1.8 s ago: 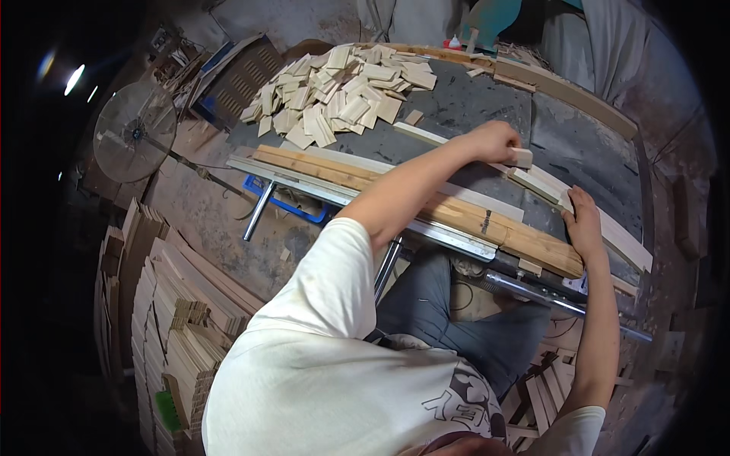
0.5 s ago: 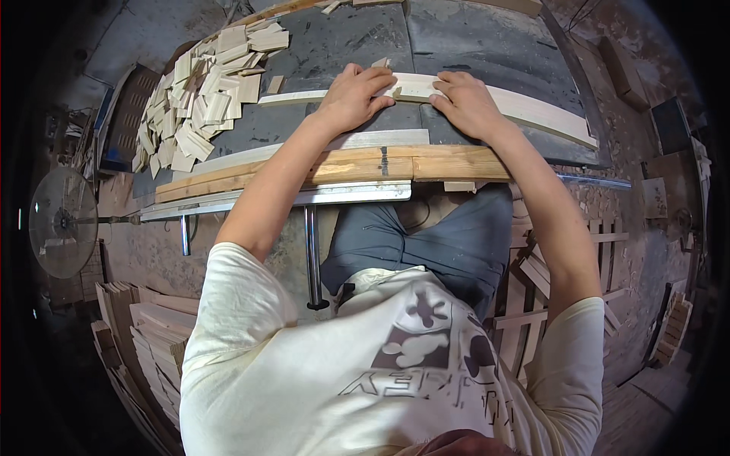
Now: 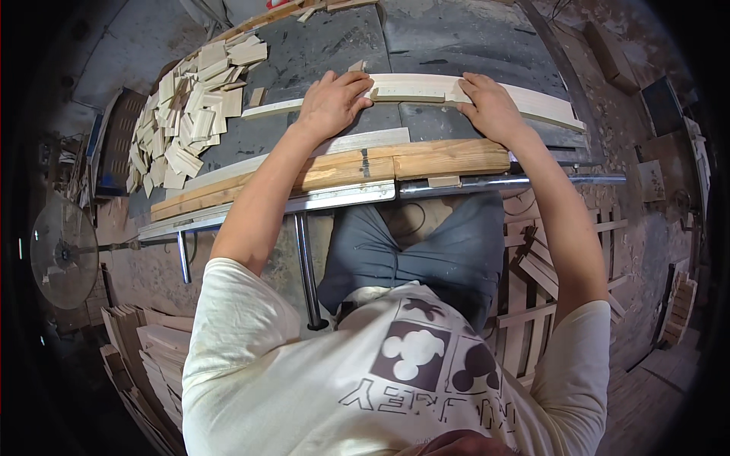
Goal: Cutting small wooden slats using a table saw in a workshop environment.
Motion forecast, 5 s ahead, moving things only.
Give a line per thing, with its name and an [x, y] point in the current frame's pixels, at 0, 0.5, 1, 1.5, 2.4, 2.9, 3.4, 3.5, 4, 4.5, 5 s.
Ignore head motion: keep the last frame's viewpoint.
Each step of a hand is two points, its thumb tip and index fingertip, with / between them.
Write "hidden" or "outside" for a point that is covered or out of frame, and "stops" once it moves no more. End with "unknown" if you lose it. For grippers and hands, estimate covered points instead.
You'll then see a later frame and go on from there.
sliding saw sled with wooden fence: [349, 165] [340, 126] [332, 131] [350, 162] [350, 162] [350, 162] [347, 161] [346, 155] [332, 96] [339, 135] [342, 171]
long pale wooden slat: [477, 90] [466, 71] [460, 67] [488, 97] [472, 72] [454, 86] [456, 86] [454, 84] [452, 39] [455, 64] [481, 96]
small cut wood piece: hidden hidden [360, 65] [379, 78] hidden hidden hidden hidden hidden hidden hidden
small cut wood piece: hidden hidden hidden hidden hidden hidden hidden hidden [363, 35] [370, 62] [381, 84]
left hand: [368, 100]/[369, 83] [361, 77]/[362, 62] [352, 77]/[352, 65] [374, 80]/[372, 71] [328, 92]/[322, 72] [363, 103]/[361, 77] [359, 98]/[363, 83] [358, 95]/[363, 80] [347, 47]/[352, 38] [353, 69]/[359, 59] [324, 70]/[324, 68]
right hand: [463, 104]/[464, 79] [446, 78]/[448, 56] [442, 77]/[444, 55] [470, 110]/[468, 84] [447, 72]/[445, 68] [421, 98]/[424, 81] [459, 101]/[457, 80] [457, 98]/[455, 77] [438, 49]/[437, 33] [447, 79]/[444, 58] [469, 111]/[467, 86]

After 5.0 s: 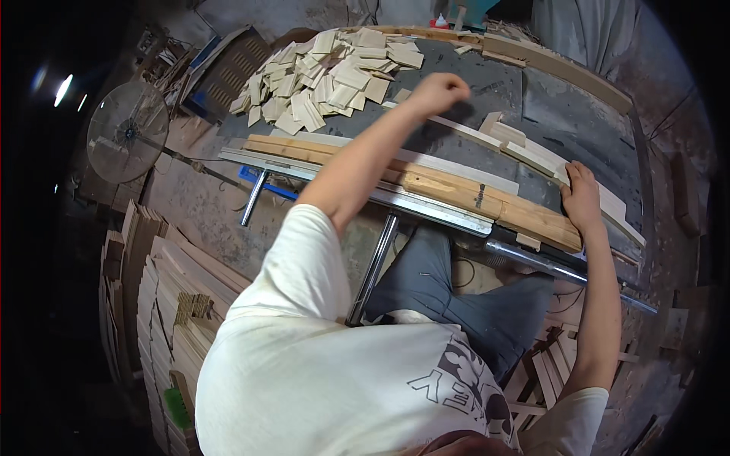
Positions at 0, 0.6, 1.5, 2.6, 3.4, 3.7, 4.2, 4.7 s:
sliding saw sled with wooden fence: [454, 189] [454, 189] [454, 189] [454, 184] [461, 147] [462, 148] [451, 188] [452, 189]
long pale wooden slat: [578, 179] [572, 162] [584, 165] [551, 154] [556, 135] [558, 135] [561, 168] [564, 162]
small cut wood piece: [510, 133] [509, 119] [352, 69] hidden hidden hidden hidden hidden
small cut wood piece: hidden hidden hidden hidden [504, 109] [506, 109] [509, 141] [369, 56]
left hand: [471, 99]/[470, 98] [499, 110]/[494, 105] [356, 74]/[343, 63] [486, 138]/[492, 127] [490, 115]/[495, 106] [490, 115]/[497, 108] [503, 137]/[506, 129] [374, 71]/[371, 67]
right hand: [565, 187]/[571, 166] [558, 168]/[562, 148] [574, 167]/[574, 157] [540, 164]/[544, 145] [553, 149]/[555, 134] [556, 150]/[558, 134] [566, 189]/[570, 167] [566, 181]/[572, 156]

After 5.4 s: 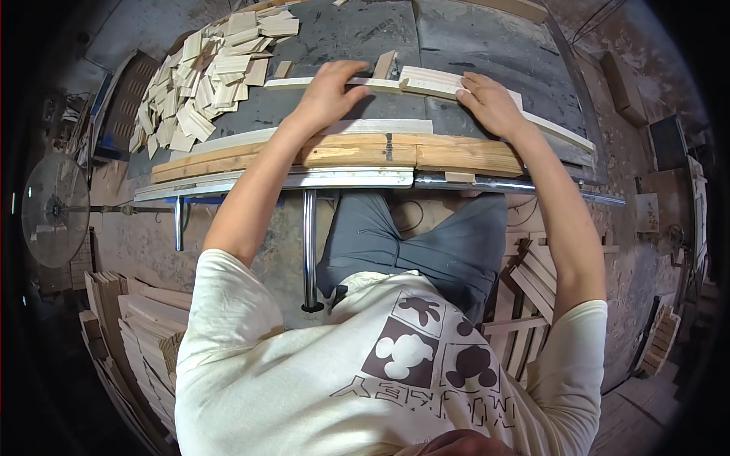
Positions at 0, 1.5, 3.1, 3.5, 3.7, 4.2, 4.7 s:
sliding saw sled with wooden fence: [370, 149] [365, 118] [366, 153] [366, 153] [366, 153] [366, 153] [368, 145]
long pale wooden slat: [464, 85] [474, 76] [473, 81] [459, 81] [434, 74] [436, 71] [447, 69]
small cut wood piece: hidden [406, 56] [406, 61] [226, 58] hidden hidden hidden
left hand: [365, 88]/[364, 64] [390, 70]/[392, 56] [403, 64]/[401, 56] [229, 61]/[216, 61] [253, 76]/[244, 64] [390, 89]/[394, 67] [389, 84]/[395, 69]
right hand: [461, 92]/[463, 80] [472, 84]/[470, 66] [498, 94]/[493, 83] [483, 87]/[482, 85] [458, 82]/[456, 78] [435, 91]/[442, 79] [492, 104]/[497, 101]

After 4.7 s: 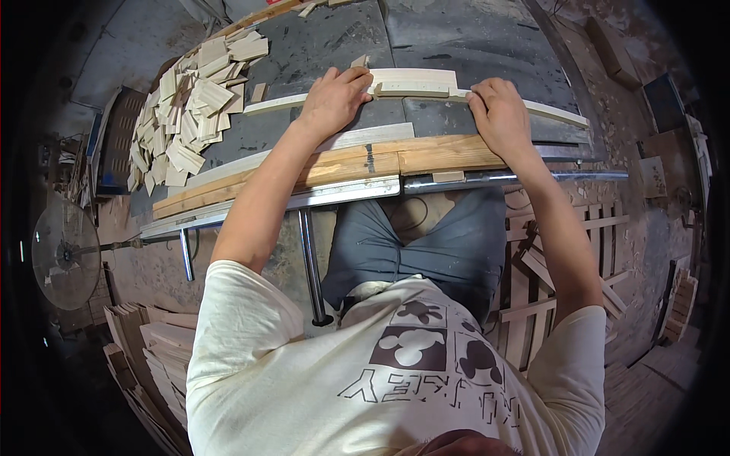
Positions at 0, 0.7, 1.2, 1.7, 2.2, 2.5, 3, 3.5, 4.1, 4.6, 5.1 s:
sliding saw sled with wooden fence: [354, 161] [344, 111] [352, 143] [355, 162] [355, 162] [355, 162] [355, 162] [355, 162] [348, 158] [346, 115] [356, 128]
long pale wooden slat: [413, 78] [419, 61] [419, 89] [419, 89] [425, 78] [429, 81] [397, 85] [386, 85] [392, 84] [408, 58] [409, 72]
small cut wood piece: hidden [375, 48] [380, 74] [341, 56] hidden hidden hidden hidden hidden hidden hidden
left hand: [365, 95]/[370, 78] [359, 61]/[362, 48] [363, 80]/[365, 73] [329, 67]/[326, 61] [271, 100]/[274, 93] [317, 100]/[318, 92] [338, 87]/[337, 77] [369, 97]/[374, 77] [366, 95]/[370, 77] [362, 64]/[365, 49] [375, 64]/[377, 53]
right hand: [471, 99]/[477, 94] [455, 62]/[462, 67] [463, 91]/[473, 98] [482, 107]/[492, 117] [457, 77]/[453, 57] [437, 77]/[430, 68] [408, 81]/[411, 73] [376, 99]/[391, 77] [449, 127]/[454, 127] [443, 86]/[444, 84] [457, 101]/[459, 100]

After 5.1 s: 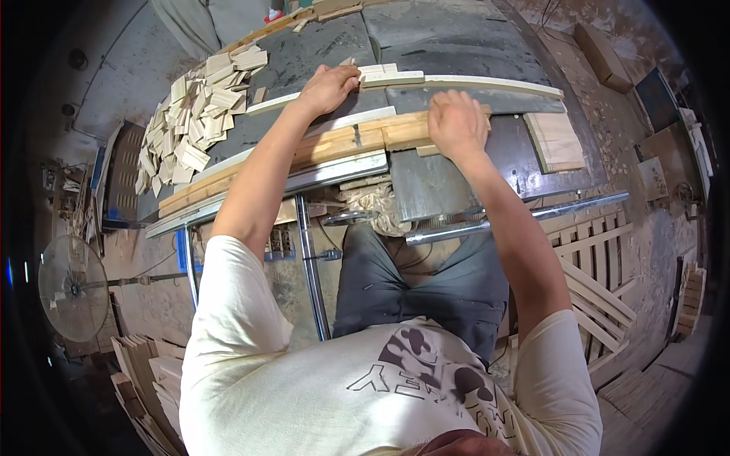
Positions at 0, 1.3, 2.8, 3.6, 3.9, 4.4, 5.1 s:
sliding saw sled with wooden fence: [342, 140] [443, 96] stops
long pale wooden slat: hidden hidden [582, 285] [578, 285] [589, 273] [629, 275] [567, 265]
left hand: [360, 79]/[362, 69] [273, 151]/[271, 140] [461, 136]/[485, 130] [463, 135]/[478, 130] [459, 134]/[479, 129] [531, 241]/[530, 232] [443, 201]/[451, 187]
right hand: [438, 104]/[441, 104] [408, 121]/[406, 102] [517, 264]/[516, 269] [523, 280]/[521, 279] [518, 271]/[515, 270] [520, 251]/[508, 250] [488, 235]/[490, 217]

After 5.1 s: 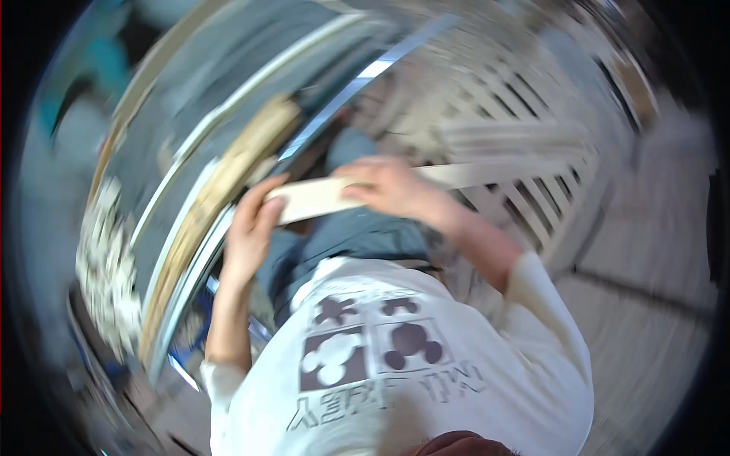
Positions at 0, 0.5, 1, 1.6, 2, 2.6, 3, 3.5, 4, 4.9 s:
sliding saw sled with wooden fence: [214, 194] [203, 232] [198, 241] [201, 240] [180, 227] [202, 237] [198, 245] stops
long pale wooden slat: [416, 180] [298, 22] [287, 49] [289, 48] [289, 22] [296, 41] [290, 40] [293, 36] [249, 55] [249, 63]
narrow wood end offcut: hidden hidden hidden hidden [105, 234] [105, 234] [146, 172] hidden hidden hidden
left hand: [278, 202]/[280, 182] [198, 236]/[185, 225] [201, 234]/[191, 225] [197, 233]/[193, 228] [179, 218]/[177, 215] [181, 202]/[174, 192] [188, 138]/[184, 137] [117, 120]/[115, 111] [165, 182]/[156, 172] [181, 178]/[171, 163]
right hand: [344, 194]/[336, 176] [211, 89]/[206, 80] [227, 104]/[223, 95] [238, 119]/[221, 102] [222, 103]/[208, 87] [239, 119]/[222, 102] [237, 118]/[219, 98] [235, 100]/[223, 87] [207, 124]/[208, 119] [240, 113]/[224, 96]

